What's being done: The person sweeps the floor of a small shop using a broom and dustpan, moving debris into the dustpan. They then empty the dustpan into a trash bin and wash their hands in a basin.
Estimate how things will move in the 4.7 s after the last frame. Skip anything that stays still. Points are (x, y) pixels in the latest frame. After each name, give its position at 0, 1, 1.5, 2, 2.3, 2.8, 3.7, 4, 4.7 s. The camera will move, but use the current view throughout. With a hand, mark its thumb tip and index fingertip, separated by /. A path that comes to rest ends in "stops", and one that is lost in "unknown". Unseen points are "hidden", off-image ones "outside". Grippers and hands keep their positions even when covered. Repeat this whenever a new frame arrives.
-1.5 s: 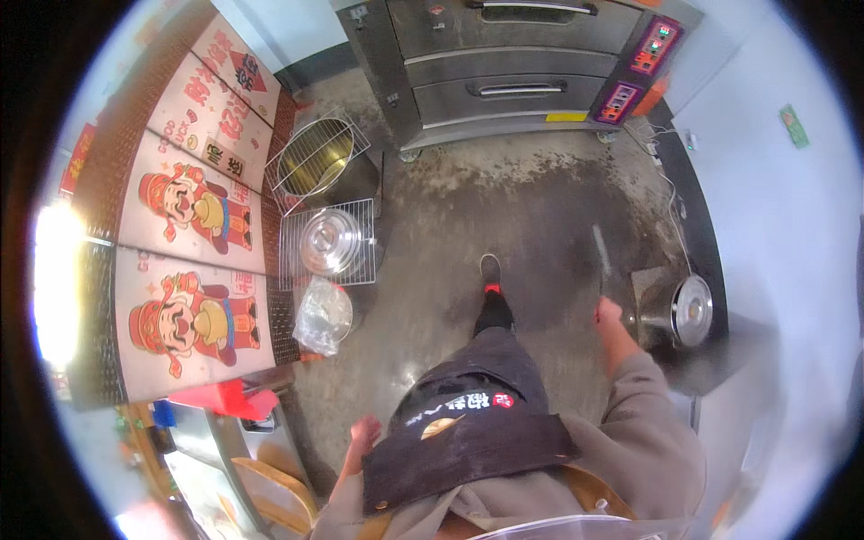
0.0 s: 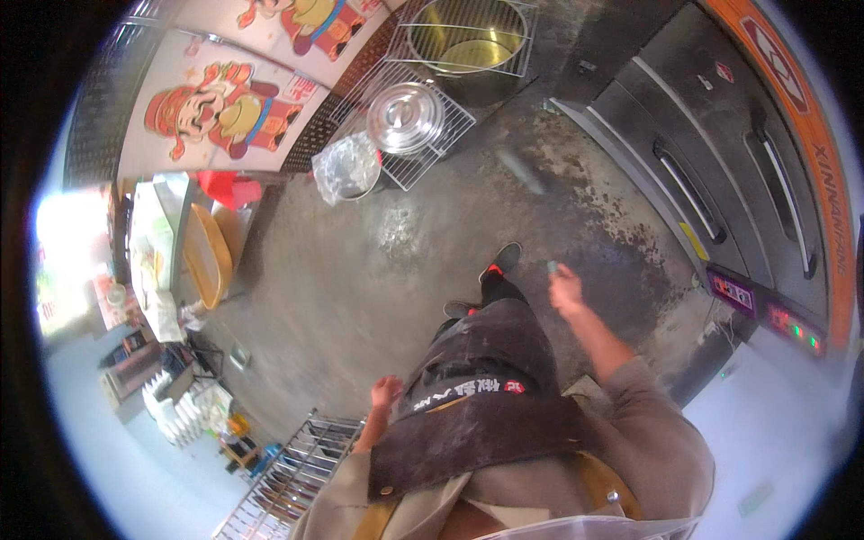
gray-green long-handled broom: (532, 200) (363, 289) (397, 294) (349, 296) (421, 222) (309, 275) (281, 291) (321, 281) (257, 300)
left hand: (393, 376)/(396, 376) (433, 451)/(438, 449) (434, 447)/(439, 446) (416, 439)/(421, 436) (398, 423)/(403, 421) (358, 405)/(363, 402) (323, 421)/(328, 419) (333, 422)/(338, 420) (336, 425)/(340, 422)
right hand: (553, 274)/(552, 269) (404, 315)/(408, 304) (414, 325)/(416, 328) (402, 319)/(402, 311) (446, 258)/(444, 259) (345, 293)/(349, 290) (311, 314)/(314, 309) (339, 306)/(335, 309) (284, 314)/(287, 315)

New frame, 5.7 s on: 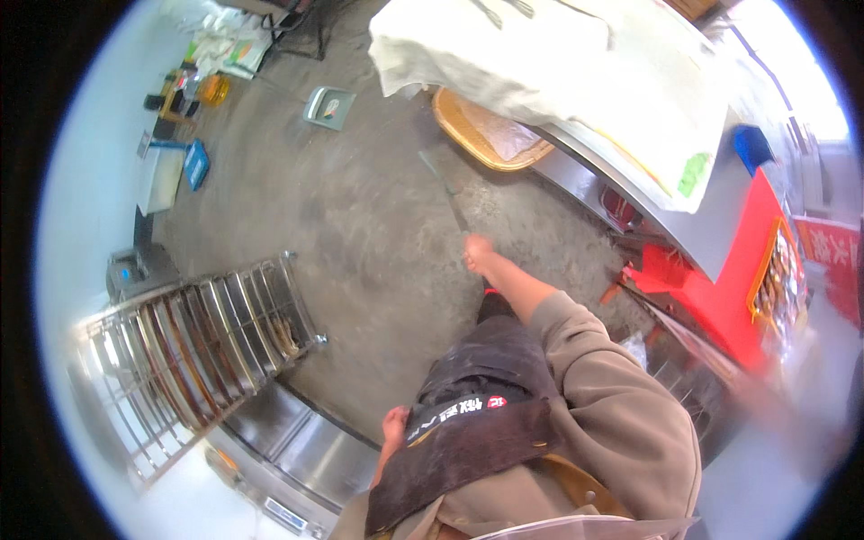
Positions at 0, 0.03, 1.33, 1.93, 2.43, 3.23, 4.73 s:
gray-green long-handled broom: (448, 194) (440, 194) (375, 340) (387, 420) (318, 303) (359, 457) (287, 429)
left hand: (401, 408)/(403, 406) (404, 409)/(405, 406) (510, 443)/(511, 439) (517, 444)/(516, 442) (459, 433)/(466, 428) (440, 457)/(445, 454) (360, 474)/(363, 471)
right hand: (468, 244)/(467, 244) (462, 246)/(461, 246) (419, 345)/(423, 354) (390, 402)/(393, 400) (334, 282)/(336, 281) (353, 436)/(357, 433) (269, 407)/(270, 405)

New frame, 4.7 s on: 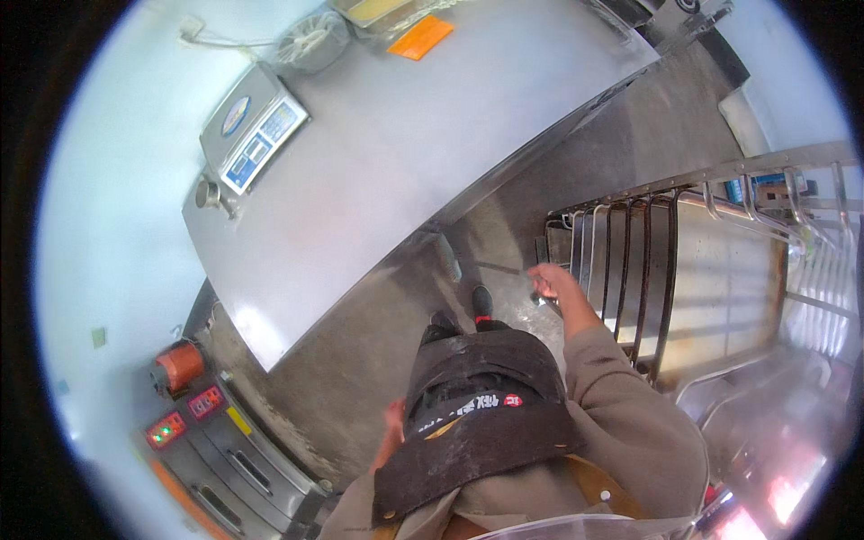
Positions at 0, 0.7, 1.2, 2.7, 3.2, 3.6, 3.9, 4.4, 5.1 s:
gray-green long-handled broom: (475, 263) (579, 173) (512, 204) (500, 341) (557, 385) (549, 393) (592, 387) (633, 406) (646, 449)
wheeled metal rack with baking trays: (695, 283) (695, 283) (695, 283) (695, 283) (695, 283) (695, 283) (695, 283) (680, 307) (676, 426)
left hand: (403, 399)/(407, 400) (363, 342)/(364, 342) (365, 324)/(362, 322) (405, 468)/(404, 467) (410, 454)/(405, 452) (483, 419)/(479, 415) (641, 402)/(641, 387) (675, 390)/(669, 385) (605, 515)/(600, 513)
right hand: (533, 271)/(535, 274) (572, 203)/(570, 203) (542, 255)/(541, 255) (522, 364)/(520, 366) (570, 416)/(568, 417) (572, 417)/(571, 420) (608, 407)/(608, 409) (631, 443)/(629, 445) (629, 476)/(628, 473)

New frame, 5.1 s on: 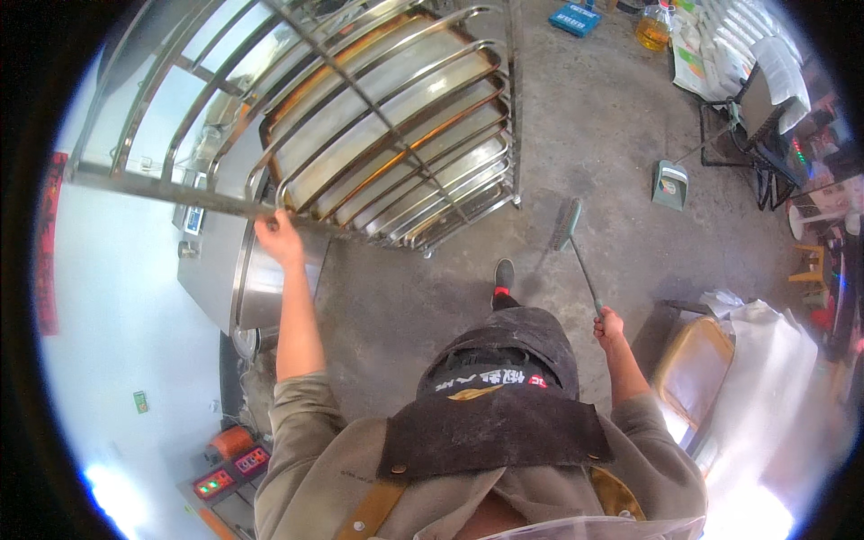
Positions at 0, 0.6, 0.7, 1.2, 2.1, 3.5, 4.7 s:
gray-green long-handled broom: (578, 254) (578, 219) (569, 206) (531, 153) (450, 128) (509, 69) (486, 42)
wheeled metal rack with baking trays: (371, 135) (319, 213) (311, 214) (345, 186) (327, 251) (405, 162) (405, 162)
left hand: (279, 210)/(273, 211) (308, 359)/(294, 363) (369, 347)/(350, 348) (412, 249)/(408, 265) (432, 310)/(438, 327) (411, 96)/(413, 105) (359, 59)/(358, 65)
right hand: (603, 309)/(601, 307) (610, 271)/(612, 270) (605, 253)/(608, 252) (576, 177)/(576, 175) (487, 131)/(490, 134) (540, 79)/(541, 83) (498, 48)/(499, 51)

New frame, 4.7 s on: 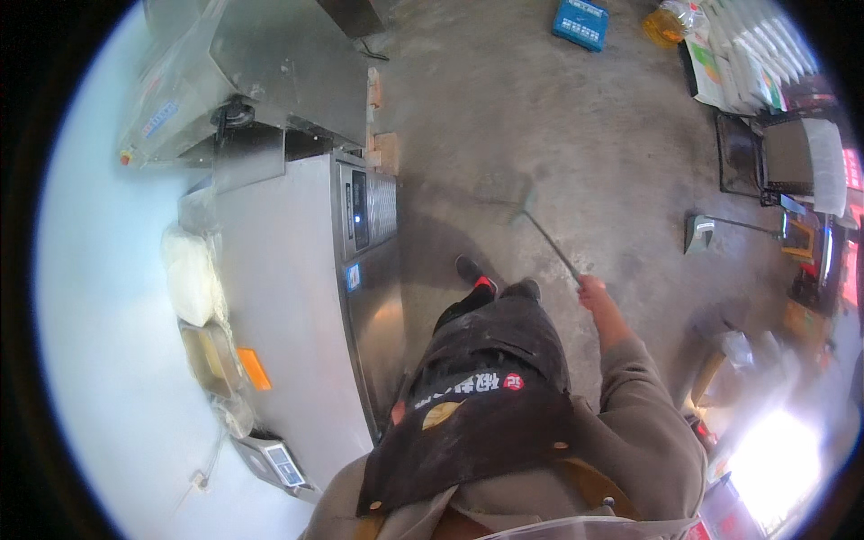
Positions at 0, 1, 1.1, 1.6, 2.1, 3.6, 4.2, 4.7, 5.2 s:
gray-green long-handled broom: (540, 231) (538, 167) (585, 180) (624, 214) (655, 219) (654, 311) (719, 296) (694, 358) (715, 325)
green long-handled dustpan: (701, 232) (701, 232) (701, 232) (701, 232) (701, 232) (701, 232) (701, 232) (701, 232) (751, 275)
left hand: (406, 397)/(410, 400) (414, 331)/(415, 337) (416, 307)/(416, 314) (445, 179)/(439, 185) (497, 103)/(490, 110) (678, 111)/(672, 106) (772, 188)/(772, 184) (778, 225)/(784, 220) (773, 219)/(780, 217)
right hand: (576, 274)/(576, 278) (569, 211)/(566, 213) (610, 229)/(608, 231) (634, 279)/(630, 281) (673, 262)/(672, 266) (662, 290)/(662, 287) (704, 290)/(704, 287) (693, 341)/(694, 337) (700, 337)/(692, 335)

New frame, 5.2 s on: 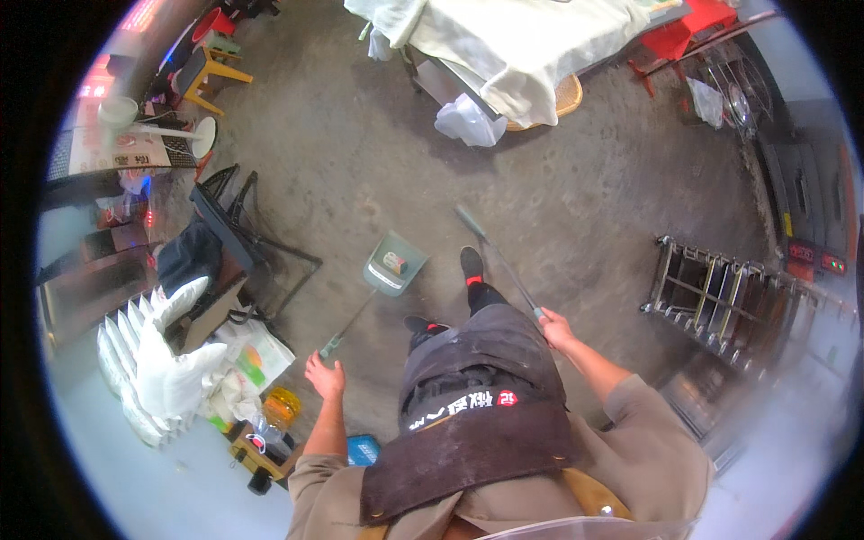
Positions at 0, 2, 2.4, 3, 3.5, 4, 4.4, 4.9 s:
gray-green long-handled broom: (494, 252) (399, 149) (396, 236) (451, 194) (464, 292) (477, 302) (458, 297) (452, 277)
green long-handled dustpan: (391, 267) (377, 288) (377, 293) (385, 306) (420, 355) (439, 366) stops
left hand: (336, 365)/(316, 353) (361, 371)/(349, 373) (384, 373)/(374, 377) (400, 410)/(398, 409) (444, 454)/(438, 452) (462, 452)/(455, 452) stops
right hand: (541, 316)/(542, 310) (454, 196)/(456, 182) (457, 264)/(455, 250) (494, 238)/(495, 226) (523, 325)/(523, 315) (502, 336)/(500, 336) (503, 333)/(503, 324) (491, 309)/(492, 303)

